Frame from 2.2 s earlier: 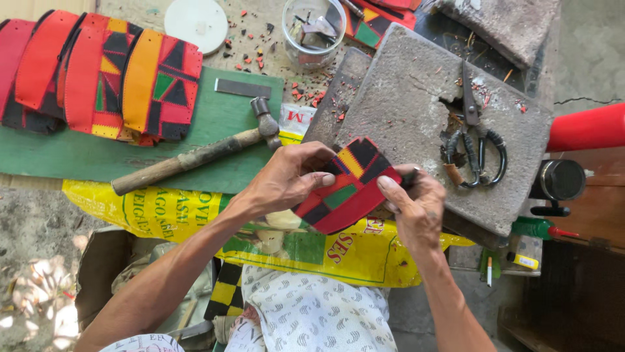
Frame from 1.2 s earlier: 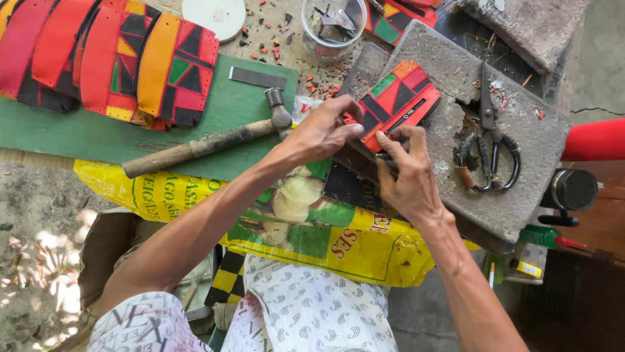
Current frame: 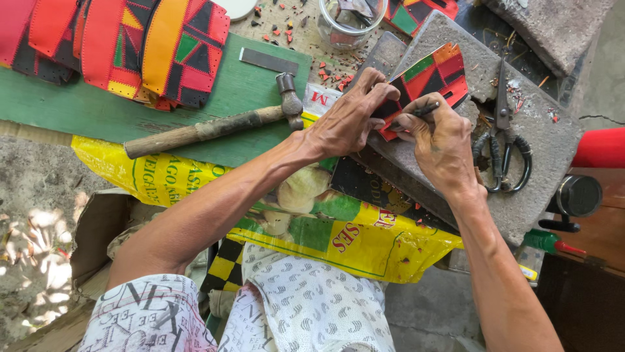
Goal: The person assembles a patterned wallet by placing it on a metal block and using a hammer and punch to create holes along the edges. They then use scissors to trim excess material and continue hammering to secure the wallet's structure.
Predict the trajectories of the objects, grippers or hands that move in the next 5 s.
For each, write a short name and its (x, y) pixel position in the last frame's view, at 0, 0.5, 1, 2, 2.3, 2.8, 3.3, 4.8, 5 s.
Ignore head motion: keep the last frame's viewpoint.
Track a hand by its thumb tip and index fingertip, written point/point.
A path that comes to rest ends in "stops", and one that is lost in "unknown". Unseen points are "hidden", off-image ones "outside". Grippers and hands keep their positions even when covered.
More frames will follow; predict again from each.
wooden-handled hammer: (217, 127) (217, 127) (221, 129) (443, 95) (434, 105) (434, 104) (443, 103) (374, 104) (371, 104)
left hand: (380, 125)/(395, 94) (382, 121)/(396, 91) (285, 126)/(272, 99) (416, 101)/(392, 85) (402, 108)/(388, 92) (401, 115)/(386, 99) (411, 107)/(396, 89) (359, 118)/(343, 114) (355, 121)/(342, 112)

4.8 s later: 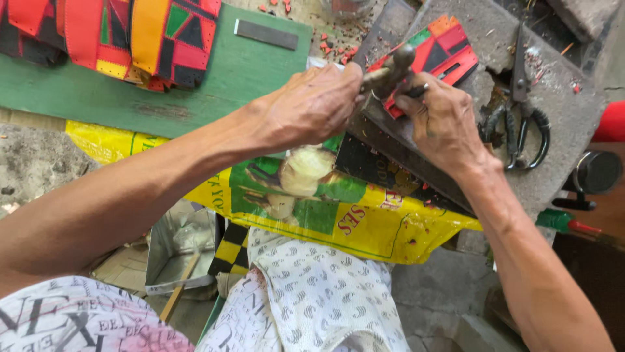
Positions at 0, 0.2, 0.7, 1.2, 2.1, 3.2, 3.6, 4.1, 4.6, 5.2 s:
red-trimmed patchwork wallet: (430, 63) (430, 63) (430, 63) (430, 63) (430, 63) (430, 63) (430, 63) (430, 63) (430, 63) (477, 89)
wooden-handled hammer: (374, 78) (375, 80) (372, 83) (374, 83) (450, 47) (447, 67) (485, 38) (491, 22) (232, 117) (226, 135)
short dark metal punch: (414, 92) (427, 89) (427, 95) (421, 101) hidden hidden hidden hidden (420, 94) outside
left hand: (360, 98)/(344, 94) (357, 101)/(343, 92) (355, 104)/(345, 89) (355, 104)/(345, 89) (427, 92)/(397, 75) (415, 104)/(393, 83) (429, 96)/(408, 73) (447, 77)/(458, 49) (278, 123)/(267, 97) (399, 107)/(410, 90)
right hand: (401, 99)/(407, 97) (410, 92)/(419, 98) (413, 94)/(417, 101) (405, 103)/(410, 106) (407, 103)/(415, 98) (409, 108)/(413, 102) (412, 109)/(411, 99) (415, 108)/(411, 99) (403, 99)/(412, 101) (624, 20)/(597, 42)

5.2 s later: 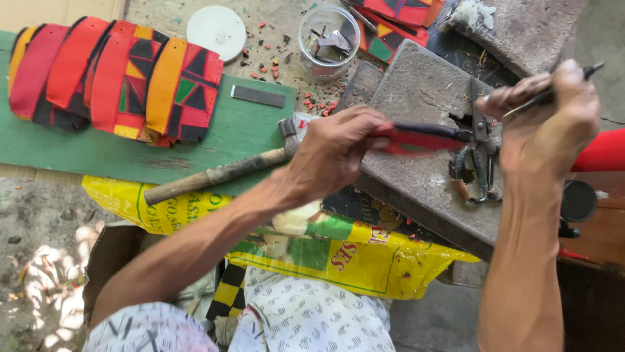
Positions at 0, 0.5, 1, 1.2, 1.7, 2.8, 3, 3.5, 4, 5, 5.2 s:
red-trimmed patchwork wallet: (422, 138) (388, 172) (394, 166) (397, 131) (411, 131) (411, 141) (405, 143) (384, 140) (377, 151) (370, 146) (370, 146)
short dark metal punch: (552, 91) (510, 120) (480, 141) (470, 148) (462, 168) (548, 200) (542, 209) (516, 188) (491, 188) (367, 53) (353, 55)
black-handled scissors: (479, 147) (479, 147) (479, 147) (479, 147) (479, 147) (479, 147) (479, 147) (479, 147) (479, 151) (463, 109) (463, 109)
gray work block with a hole: (451, 145) (451, 145) (451, 145) (451, 145) (451, 145) (451, 145) (456, 149) (442, 135) (428, 126) stops
flat steel blade: (258, 96) (258, 96) (258, 96) (258, 96) (258, 96) (258, 96) (258, 96) (258, 96) (258, 96) (271, 102) (273, 103)
left hand: (374, 146)/(382, 133) (344, 126)/(346, 128) (349, 146)/(347, 134) (353, 143)/(349, 123) (382, 146)/(393, 115) (366, 142)/(359, 122) (366, 144)/(358, 123) (341, 143)/(341, 104) (343, 151)/(342, 113) (267, 110)/(265, 103) (269, 110)/(269, 103)
right hand: (545, 75)/(527, 91) (430, 167)/(428, 152) (445, 157)/(441, 151) (466, 149)/(460, 151) (443, 167)/(448, 164) (526, 192)/(542, 186) (520, 197)/(538, 199) (486, 180)/(507, 177) (468, 188)/(489, 175) (377, 54)/(380, 44) (376, 34)/(380, 20)

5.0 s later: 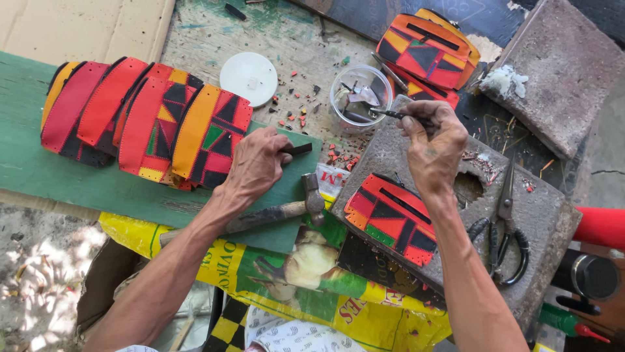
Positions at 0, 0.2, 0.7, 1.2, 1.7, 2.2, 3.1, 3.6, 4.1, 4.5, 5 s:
red-trimmed patchwork wallet: (393, 219) (393, 219) (393, 219) (393, 219) (410, 227) (396, 220) (403, 226) (405, 221) (395, 221) (394, 224) (388, 224)
short dark metal punch: (395, 114) (381, 116) hidden hidden hidden hidden hidden hidden hidden hidden hidden
long steel punch: (391, 74) (391, 74) (391, 74) (389, 72) (519, 152) (416, 229) (435, 192) (472, 204) (442, 184) (446, 187) (402, 189)
flat steel blade: (293, 151) (295, 152) (308, 148) (305, 164) (301, 168) stops
left hand: (288, 157)/(287, 150) (290, 158)/(291, 151) (296, 155)/(305, 145) (308, 194)/(313, 177) (373, 237)/(369, 204) (372, 240)/(376, 217) (372, 238)/(369, 222) (373, 243)/(366, 225) (366, 243)/(361, 225) (361, 239)/(356, 227) (361, 237)/(350, 228)
right hand: (406, 116)/(409, 107) (406, 98)/(412, 85) (428, 101)/(427, 96) (410, 78)/(409, 76) (523, 146)/(523, 147) (432, 205)/(424, 206) (412, 193)/(426, 186) (459, 187)/(469, 193) (432, 173)/(442, 174) (429, 173)/(437, 174) (391, 184)/(389, 186)

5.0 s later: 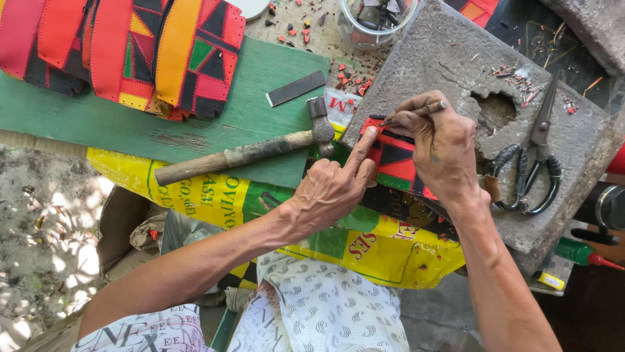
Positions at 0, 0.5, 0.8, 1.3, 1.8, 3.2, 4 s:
wooden-handled hammer: (248, 154) (248, 154) (248, 154) (247, 153) (281, 137) (387, 126) hidden
long steel punch: (418, 112) (413, 112) (408, 113) (411, 114) (414, 101) (403, 118) (406, 108)
left hand: (367, 176)/(355, 167) (364, 174)/(355, 166) (364, 175)/(356, 164) (285, 156)/(269, 129) (302, 151)/(279, 139) (389, 130)/(363, 112) (482, 44)/(434, 20)
right hand: (404, 110)/(402, 113) (398, 110)/(398, 112) (389, 110)/(395, 115) (390, 113)/(393, 117) (388, 105)/(397, 106) (384, 118)/(395, 123) (385, 116)/(394, 121)

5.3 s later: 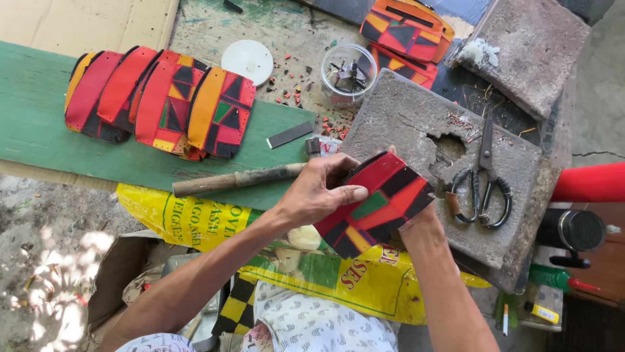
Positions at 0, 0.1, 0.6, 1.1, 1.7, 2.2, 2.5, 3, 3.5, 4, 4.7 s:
red-trimmed patchwork wallet: (375, 204) (369, 204) (362, 216) (229, 107) (207, 117) (220, 123) (217, 139) stops
long steel punch: hidden hidden hidden (374, 186) (377, 179) (376, 181) (376, 179) (401, 151) (415, 160) (470, 130) (432, 130)
yellow-trimmed patchwork wallet: (222, 112) (222, 112) (222, 112) (222, 112) (222, 112) (222, 112) (183, 87) (193, 95) (181, 39) (394, 155) (388, 168)
left hand: (368, 192)/(369, 177) (361, 190)/(363, 176) (353, 181)/(359, 186) (228, 103)/(196, 81) (199, 126)/(165, 85) (210, 138)/(179, 107) (196, 93)/(169, 78) (192, 95)/(167, 79) (159, 44)/(155, 31) (379, 196)/(381, 187) (339, 71)/(347, 61)
right hand: (400, 141)/(391, 146) (399, 154)/(392, 156) (360, 201)/(367, 188) (376, 189)/(369, 201) (376, 182)/(369, 192) (375, 184)/(369, 194) (376, 185)/(366, 187) (399, 163)/(395, 148) (411, 173)/(409, 159) (463, 145)/(465, 132) (428, 143)/(428, 130)

